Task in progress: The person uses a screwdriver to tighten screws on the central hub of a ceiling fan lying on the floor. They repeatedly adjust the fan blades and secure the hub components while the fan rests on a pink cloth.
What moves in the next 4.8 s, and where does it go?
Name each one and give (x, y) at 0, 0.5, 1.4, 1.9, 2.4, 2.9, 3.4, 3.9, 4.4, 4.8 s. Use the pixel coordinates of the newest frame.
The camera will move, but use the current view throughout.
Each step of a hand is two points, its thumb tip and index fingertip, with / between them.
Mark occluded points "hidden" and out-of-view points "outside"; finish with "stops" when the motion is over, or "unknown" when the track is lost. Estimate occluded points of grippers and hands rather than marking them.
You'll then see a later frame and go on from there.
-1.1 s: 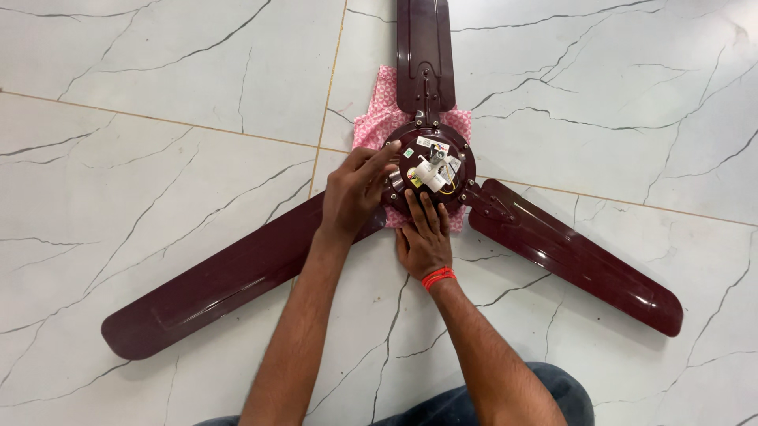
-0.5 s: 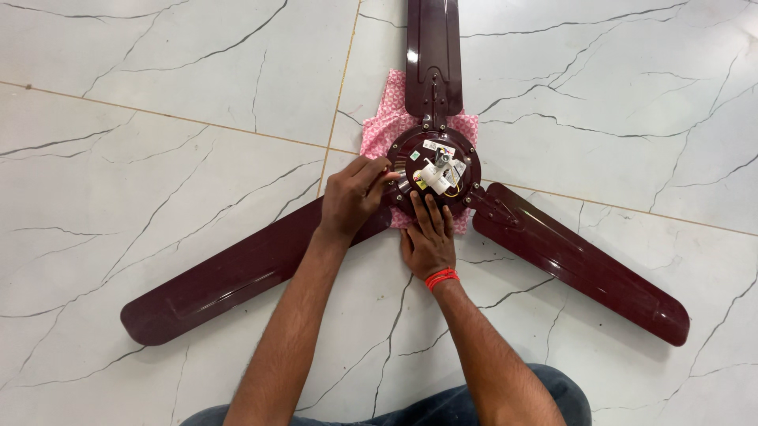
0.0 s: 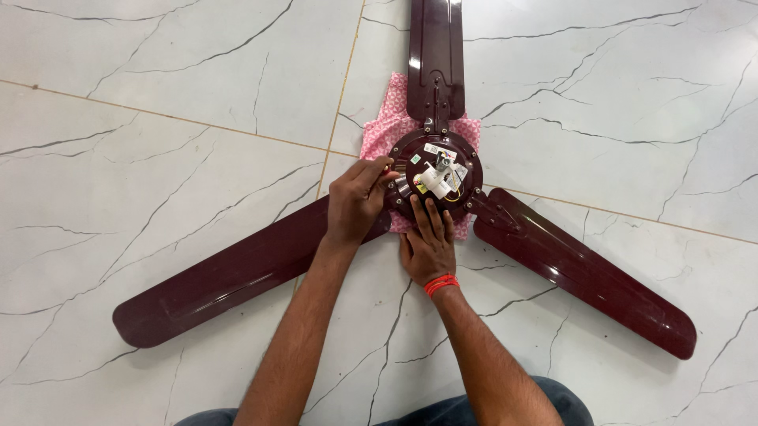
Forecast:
small red-handled screwdriver: (390, 173) (374, 166) (386, 171) (387, 172) (388, 174) (387, 175) (392, 180) (393, 177) (382, 177) (388, 177)
left hand: (396, 174)/(391, 160) (365, 154)/(366, 136) (375, 177)/(392, 143) (374, 180)/(399, 146) (375, 183)/(402, 147) (392, 175)/(383, 163) (400, 179)/(402, 148) (395, 172)/(402, 158) (399, 175)/(380, 163) (391, 185)/(398, 153)

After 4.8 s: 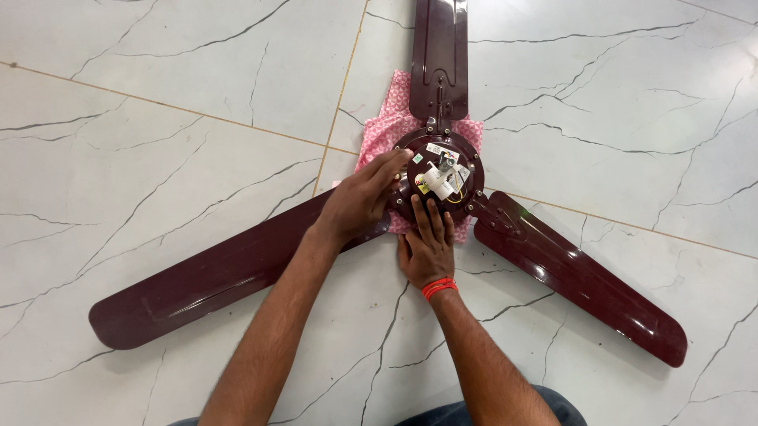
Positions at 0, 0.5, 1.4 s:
left hand: (399, 185)/(409, 153) (412, 180)/(424, 160) (407, 183)/(428, 168)

